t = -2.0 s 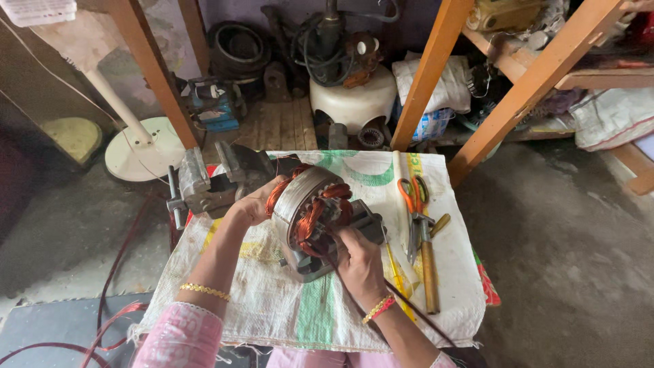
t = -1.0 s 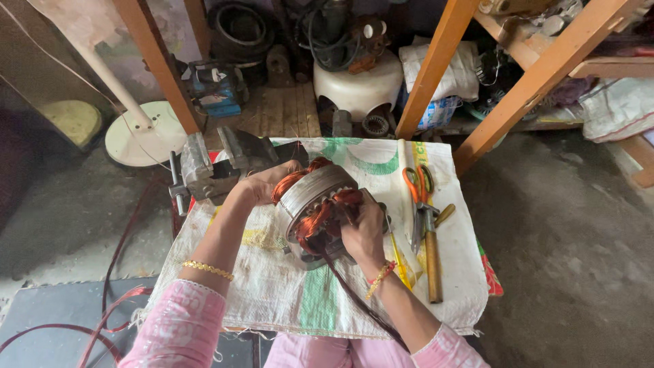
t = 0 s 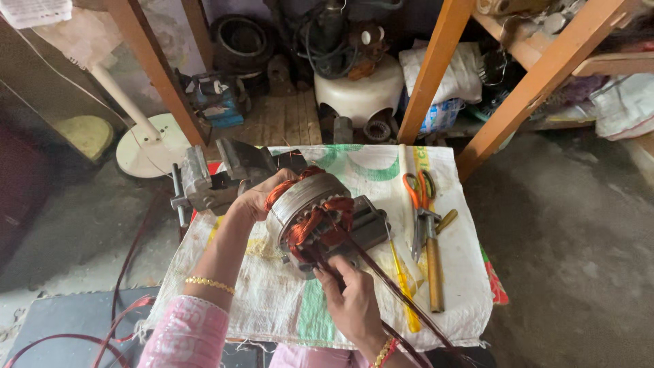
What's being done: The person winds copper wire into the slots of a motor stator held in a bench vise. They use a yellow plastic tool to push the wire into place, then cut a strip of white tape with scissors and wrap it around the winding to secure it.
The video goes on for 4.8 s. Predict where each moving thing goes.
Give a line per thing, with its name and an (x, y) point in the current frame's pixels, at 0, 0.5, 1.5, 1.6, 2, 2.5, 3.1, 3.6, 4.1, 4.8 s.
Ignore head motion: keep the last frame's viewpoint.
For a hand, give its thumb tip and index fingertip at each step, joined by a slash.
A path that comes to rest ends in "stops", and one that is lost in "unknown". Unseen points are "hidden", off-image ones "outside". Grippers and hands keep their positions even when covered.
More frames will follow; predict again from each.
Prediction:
motor stator with copper windings: (310, 212) (316, 204) (322, 201) (321, 202) (321, 203) (323, 206) (323, 205) (321, 210) stops
left hand: (303, 194)/(303, 185) (301, 199)/(303, 182) (306, 202)/(310, 180) (305, 203)/(310, 181) (305, 205)/(313, 178) (310, 208)/(323, 183) (310, 207)/(321, 179) (302, 210)/(303, 188) (303, 214)/(310, 186) (299, 199)/(298, 184)
right hand: (317, 267)/(325, 268) (349, 240)/(359, 225) (347, 251)/(344, 235) (347, 250)/(343, 232) (349, 246)/(340, 226) (342, 245)/(336, 233) (347, 243)/(337, 229) (346, 243)/(340, 231) (339, 240)/(338, 235) (346, 250)/(341, 235)

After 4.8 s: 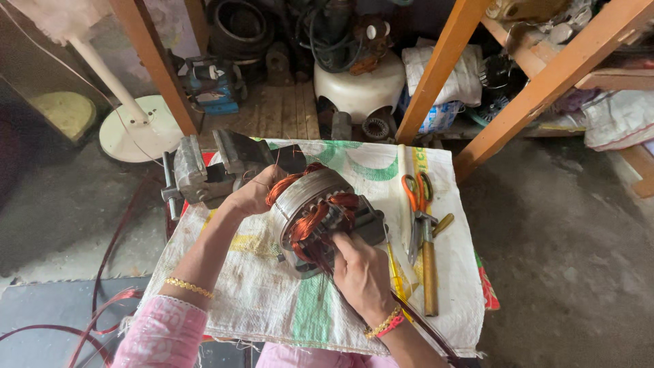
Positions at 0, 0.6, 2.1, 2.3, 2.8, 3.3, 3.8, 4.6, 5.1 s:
white insulating strip: (406, 266) (406, 266) (406, 266) (406, 266) (406, 266) (406, 266) (406, 252) (317, 221) (317, 222)
motor stator with copper windings: (313, 209) (309, 208) (307, 202) (304, 202) (295, 203) (297, 204) (302, 202) (315, 199) (318, 199)
left hand: (292, 195)/(292, 179) (293, 199)/(290, 175) (287, 179)/(293, 170) (278, 169)/(290, 173) (276, 170)/(285, 175) (284, 177)/(292, 173) (283, 175)/(292, 170) (292, 204)/(300, 169) (297, 199)/(299, 173)
right hand: (340, 251)/(336, 235) (336, 253)/(330, 233) (337, 236)/(330, 224) (338, 240)/(331, 229) (339, 254)/(334, 234) (410, 269)/(416, 258) (409, 269)/(417, 256) (335, 228)/(334, 215) (332, 229)/(324, 211)

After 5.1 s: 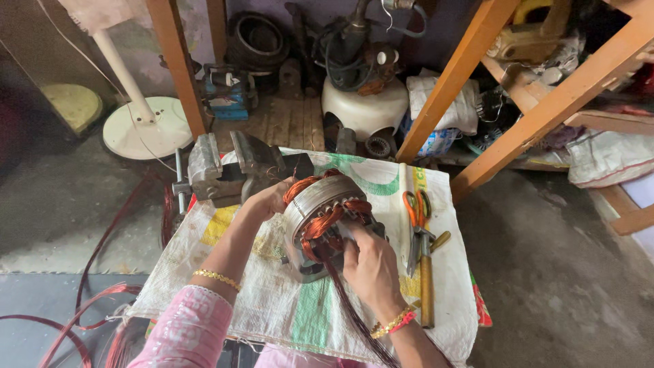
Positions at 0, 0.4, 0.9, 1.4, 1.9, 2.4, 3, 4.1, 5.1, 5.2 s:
white insulating strip: (342, 231) (339, 234) hidden hidden hidden (348, 233) (346, 233) (371, 237) (405, 261) hidden
left hand: (307, 211)/(309, 186) (309, 214)/(313, 186) (308, 215)/(320, 184) (310, 216)/(319, 189) (307, 216)/(321, 188) (306, 213)/(316, 187) (305, 216)/(319, 190) (302, 197)/(303, 179) (297, 196)/(294, 191) (299, 195)/(295, 185)
right hand: (349, 240)/(342, 223) (349, 244)/(340, 225) (351, 246)/(337, 228) (351, 248)/(341, 235) (350, 247)/(343, 236) (347, 238)/(348, 225) (344, 237)/(355, 225) (374, 252)/(391, 242) (400, 258)/(403, 253) (395, 261)/(403, 253)

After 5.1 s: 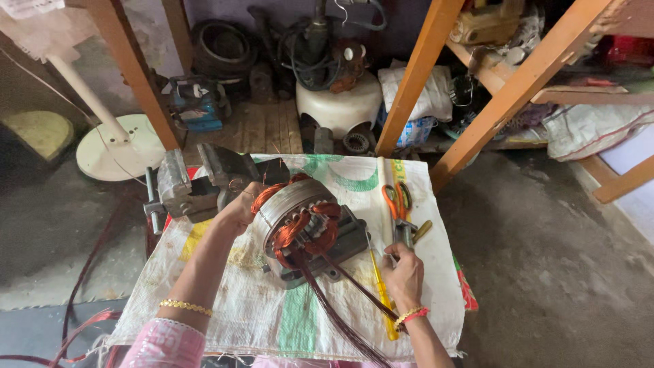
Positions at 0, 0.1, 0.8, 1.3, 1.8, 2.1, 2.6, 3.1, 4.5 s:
white insulating strip: (388, 257) hidden hidden hidden hidden hidden hidden (381, 245) (342, 320)
left hand: (276, 199)/(273, 193) (277, 197)/(273, 187) (283, 197)/(288, 194) (280, 202)/(284, 198) (283, 202)/(291, 195) (234, 203)/(240, 191) (322, 333)/(322, 326) (378, 301)/(355, 260) (349, 317)/(346, 307)
right hand: (386, 252)/(388, 247) (381, 256)/(387, 248) (366, 263)/(379, 252) (384, 260)/(395, 252) (386, 288)/(373, 257) (384, 279)/(377, 257) (378, 266)/(380, 263) (402, 252)/(403, 253) (379, 265)/(398, 260)

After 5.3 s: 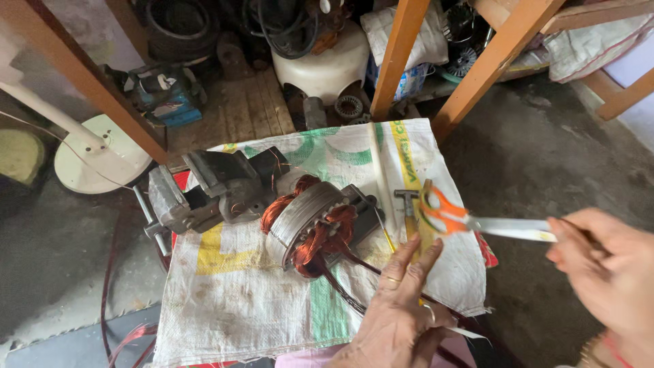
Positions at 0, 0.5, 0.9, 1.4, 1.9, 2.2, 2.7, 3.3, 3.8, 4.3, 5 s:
orange-handled scissors: (472, 222) (461, 303) (387, 285) (385, 267) (419, 272) (431, 263) (420, 268) (413, 281) (397, 291) (403, 300) (393, 297)
white insulating strip: (460, 330) (477, 334) (394, 264) (390, 241) (365, 235) (370, 240) (379, 239) (343, 230) (354, 247) (363, 243) (387, 255)
left hand: (441, 340)/(449, 327) (494, 330)/(491, 328) (400, 253)/(399, 255) (390, 239)/(390, 240) (364, 235)/(370, 227) (376, 248)/(377, 240) (368, 271)/(378, 229) (346, 249)/(338, 229) (357, 261)/(355, 258) (357, 257)/(360, 247) (363, 262)/(356, 242)
right hand: (556, 231)/(553, 235) (499, 220)/(477, 223) (419, 329)/(389, 308) (401, 331)/(394, 286) (438, 342)/(423, 277) (446, 343)/(428, 273) (462, 308)/(422, 277) (419, 280)/(405, 297) (405, 297)/(397, 307) (427, 358)/(404, 296) (430, 360)/(395, 296)

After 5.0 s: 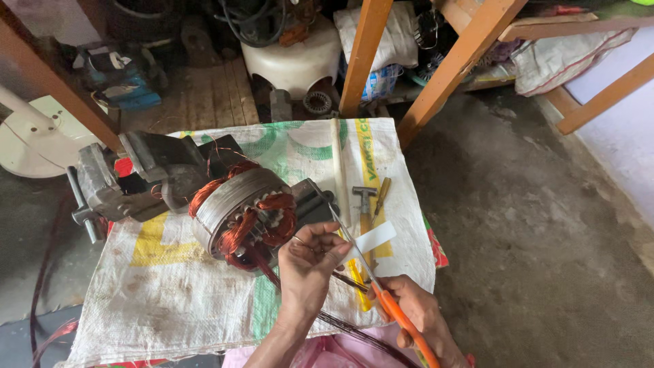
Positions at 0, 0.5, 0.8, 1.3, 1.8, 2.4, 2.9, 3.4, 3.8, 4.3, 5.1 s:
orange-handled scissors: (374, 283) (376, 280) (376, 281) (376, 280) (376, 281) (374, 286) (375, 284) (375, 286) (373, 281) (377, 268) (399, 214)
white insulating strip: (369, 241) (369, 238) (366, 239) (366, 237) (365, 236) (365, 235) (366, 235) (366, 234) (366, 238) (344, 233) (353, 245)
left hand: (346, 248)/(339, 228) (345, 245)/(343, 236) (344, 244)/(343, 236) (345, 244)/(345, 235) (345, 240)/(344, 236) (341, 244)/(343, 236) (341, 243)/(343, 235) (338, 244)/(340, 242) (339, 247)/(343, 245) (337, 241)/(340, 231) (350, 252)/(350, 246)
right hand: (407, 339)/(375, 283) (406, 333)/(374, 282) (405, 332)/(374, 282) (403, 332)/(379, 287) (403, 327)/(380, 286) (394, 331)/(373, 291) (394, 327)/(375, 288) (383, 314)/(378, 290) (383, 310)/(376, 284) (385, 303)/(380, 276) (369, 258)/(386, 219)

